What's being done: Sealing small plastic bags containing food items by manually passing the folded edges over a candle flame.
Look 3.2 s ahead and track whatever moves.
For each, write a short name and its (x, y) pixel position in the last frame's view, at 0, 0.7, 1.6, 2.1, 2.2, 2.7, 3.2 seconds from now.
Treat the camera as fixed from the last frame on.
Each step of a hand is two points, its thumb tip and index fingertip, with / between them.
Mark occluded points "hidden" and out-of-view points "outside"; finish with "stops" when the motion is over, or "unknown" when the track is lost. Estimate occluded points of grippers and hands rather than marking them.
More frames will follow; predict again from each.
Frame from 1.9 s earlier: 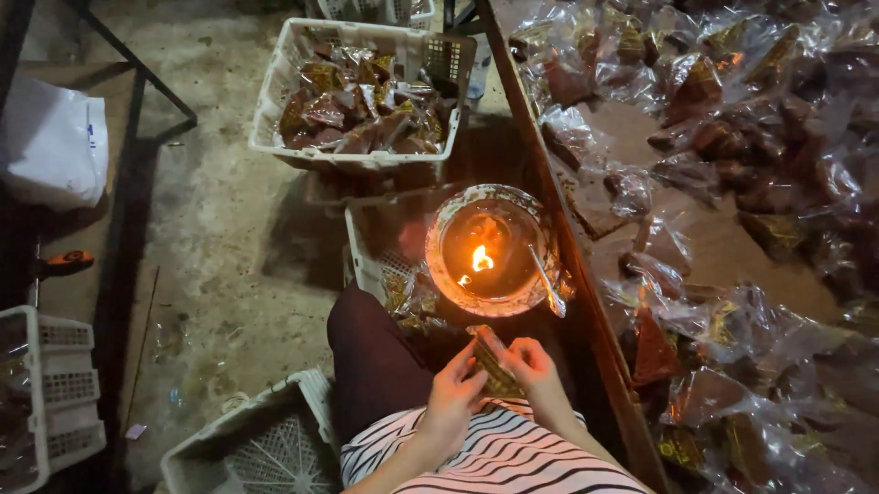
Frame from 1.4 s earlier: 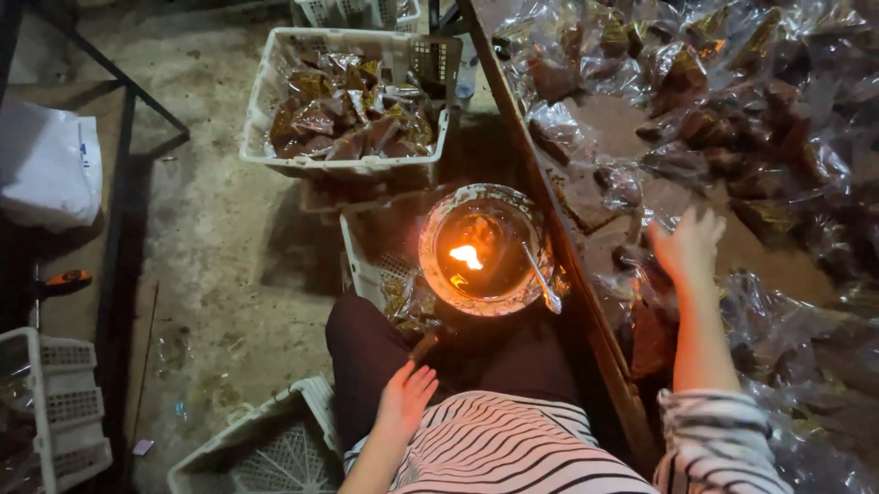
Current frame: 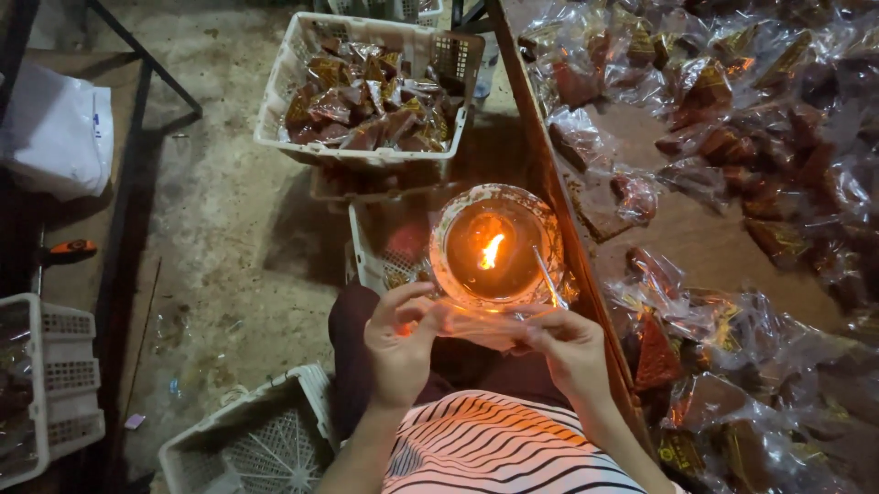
clear bag of brown food: (481, 333) (500, 329) (485, 348) (499, 329) (482, 350) (449, 362) hidden
clear bag of reddish-brown food: (657, 354) (657, 354) (657, 354) (657, 354) (657, 354) (667, 358) (669, 324)
left hand: (450, 310)/(439, 295) (473, 328)/(451, 326) (519, 439)/(514, 447) (475, 348)/(495, 360) (473, 352)/(487, 338) (443, 367)/(441, 363) (496, 356)/(496, 329)
right hand: (524, 332)/(524, 326) (527, 332)/(552, 327) (495, 345)/(485, 336) (496, 293)/(503, 311) (498, 320)/(518, 341) (586, 323)/(600, 313) (700, 311)/(697, 332)

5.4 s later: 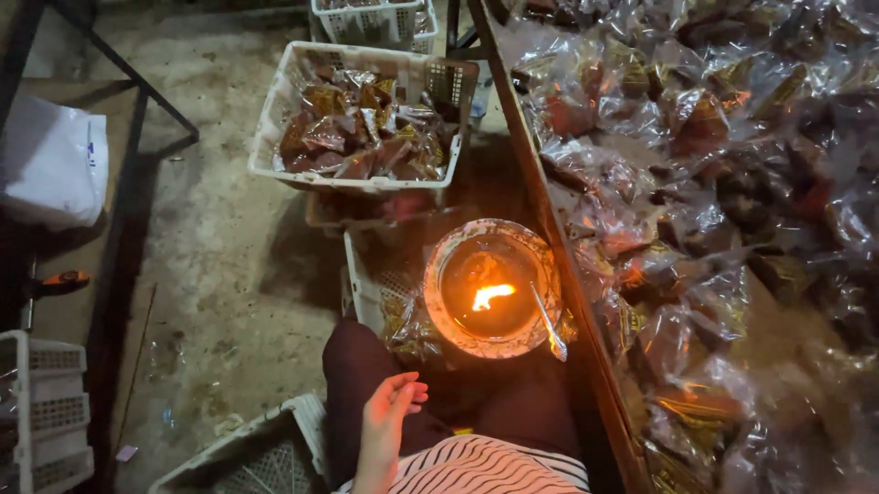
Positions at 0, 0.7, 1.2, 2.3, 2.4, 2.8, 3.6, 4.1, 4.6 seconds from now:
clear bag of brown food: hidden hidden (712, 239) (584, 340) (525, 396) (487, 385) (463, 388) (469, 381) (521, 362)
left hand: (408, 384)/(417, 376) (417, 380)/(425, 369) (414, 378)/(421, 368) (473, 399)/(461, 351) (499, 418)/(477, 337) (442, 369)/(442, 366) (423, 375)/(420, 386) (465, 402)/(451, 377) (370, 420)/(339, 394)

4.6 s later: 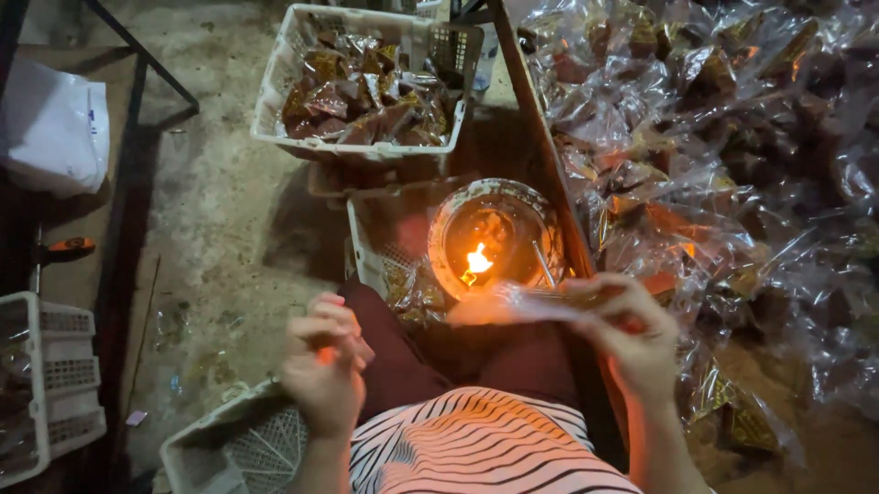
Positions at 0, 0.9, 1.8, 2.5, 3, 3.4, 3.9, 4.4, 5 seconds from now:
clear bag of brown food: (529, 305) (486, 367) (493, 359) hidden hidden hidden hidden hidden hidden
clear bag of brown food: (654, 283) (654, 283) (654, 283) (623, 309) (509, 319) (478, 365) (481, 348) (498, 329) (510, 360)
left hand: (384, 349)/(354, 326) (494, 362)/(485, 391) (468, 371)/(467, 353) (497, 349)/(502, 326) (416, 326)/(413, 289) (453, 321)/(454, 333) (454, 330)/(444, 335) (477, 348)/(464, 329) (504, 409)/(508, 402)
right hand: (568, 323)/(585, 324) (485, 376)/(472, 351) (507, 332)/(506, 326) (657, 324)/(637, 292) (536, 340)/(553, 307) (496, 398)/(490, 328) (508, 361)/(502, 341) (539, 329)/(541, 319) (515, 329)/(507, 305)

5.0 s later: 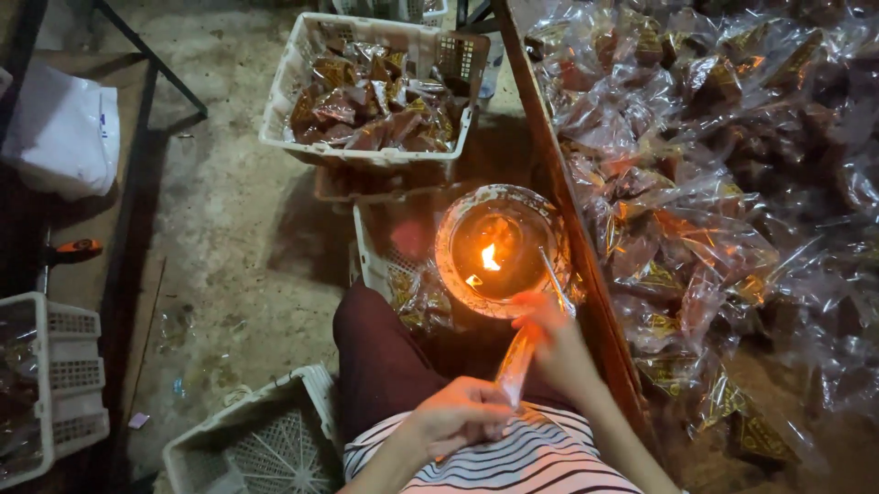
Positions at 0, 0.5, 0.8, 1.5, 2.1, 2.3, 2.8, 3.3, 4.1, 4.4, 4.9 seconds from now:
clear bag of brown food: (516, 364) (506, 357) (498, 312) (467, 357) hidden hidden hidden hidden hidden hidden hidden
clear bag of brown food: (699, 305) (699, 305) (699, 305) (699, 305) (685, 289) (630, 286) (529, 311) (504, 347) (500, 324) (501, 334) (479, 344)
left hand: (510, 413)/(513, 406) (527, 403)/(522, 420) (519, 381)/(540, 399) (438, 364)/(443, 364) (471, 351)/(478, 337) (542, 357)/(524, 315) (503, 328)/(493, 325) (495, 337)/(431, 284) (459, 326)/(453, 329) (464, 345)/(459, 345) (505, 377)/(512, 375)
right hand: (521, 333)/(513, 308) (500, 339)/(503, 333) (501, 287)/(496, 287) (577, 296)/(578, 283) (672, 281)/(710, 277) (625, 285)/(617, 277) (570, 286)/(557, 298) (516, 356)/(505, 326) (554, 321)/(549, 299) (554, 336)/(572, 339) (498, 386)/(482, 360)

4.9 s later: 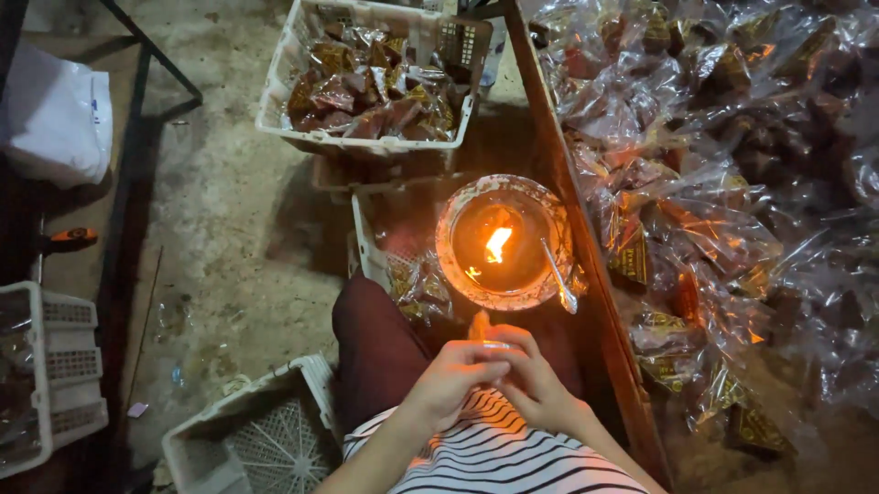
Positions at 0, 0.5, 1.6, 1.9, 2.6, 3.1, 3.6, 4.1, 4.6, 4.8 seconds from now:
clear bag of brown food: (482, 336) (481, 334) (481, 357) hidden hidden hidden hidden hidden hidden hidden
clear bag of brown food: (629, 255) (629, 255) (629, 255) (635, 251) (503, 329) (483, 310) (485, 326) (497, 323) (522, 328) (538, 329)
left hand: (507, 370)/(514, 367) (495, 351)/(468, 379) (463, 362)/(479, 360) (446, 348)/(456, 340) (501, 327)/(486, 310) (421, 329)/(410, 255) (453, 301)/(440, 308) (464, 298)/(443, 273) (491, 334)/(462, 337) (506, 366)/(500, 349)
right hand: (500, 379)/(484, 352) (484, 359)/(486, 331) (556, 302)/(570, 290) (617, 269)/(642, 275) (516, 369)/(523, 300) (519, 319)/(521, 315) (513, 336)/(516, 303) (555, 300)/(551, 318) (549, 336)/(569, 333) (551, 300)/(581, 299)

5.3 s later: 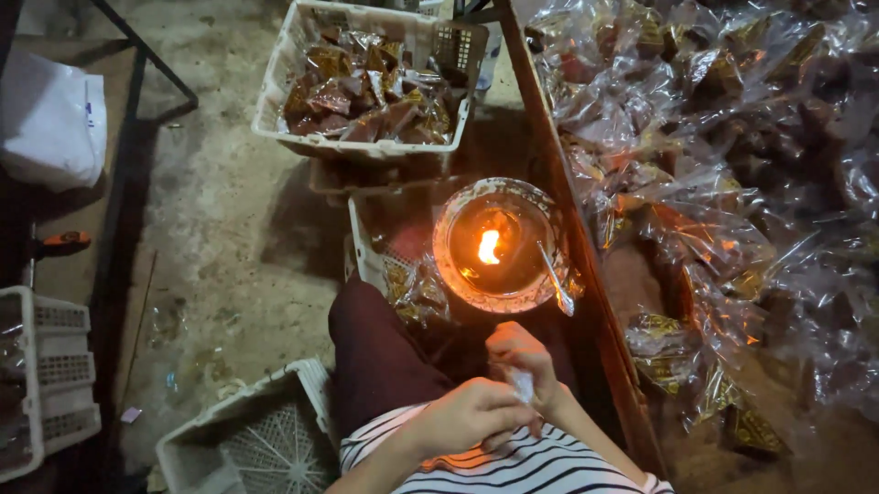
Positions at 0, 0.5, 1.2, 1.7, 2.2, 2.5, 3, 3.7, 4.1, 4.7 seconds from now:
clear bag of brown food: (515, 380) (496, 327) hidden hidden hidden hidden hidden hidden hidden hidden
clear bag of brown food: (615, 224) (615, 224) (617, 219) (616, 235) (518, 357) (471, 346) (485, 353) (497, 302) (505, 302) (499, 350)
left hand: (527, 427)/(536, 449) (479, 339)/(509, 353) (433, 359)/(417, 356) (506, 362)/(511, 347) (519, 342)/(508, 333) (471, 313)/(438, 319) (473, 301)/(461, 324) (461, 279)/(448, 288) (490, 311)/(467, 318) (507, 386)/(502, 382)
right hand: (510, 365)/(505, 356) (492, 289)/(494, 301) (592, 223)/(624, 210) (597, 242)/(614, 236) (500, 334)/(484, 334) (488, 378)/(484, 351) (486, 367)/(482, 330) (532, 290)/(556, 316) (517, 323)/(532, 316) (505, 395)/(476, 368)

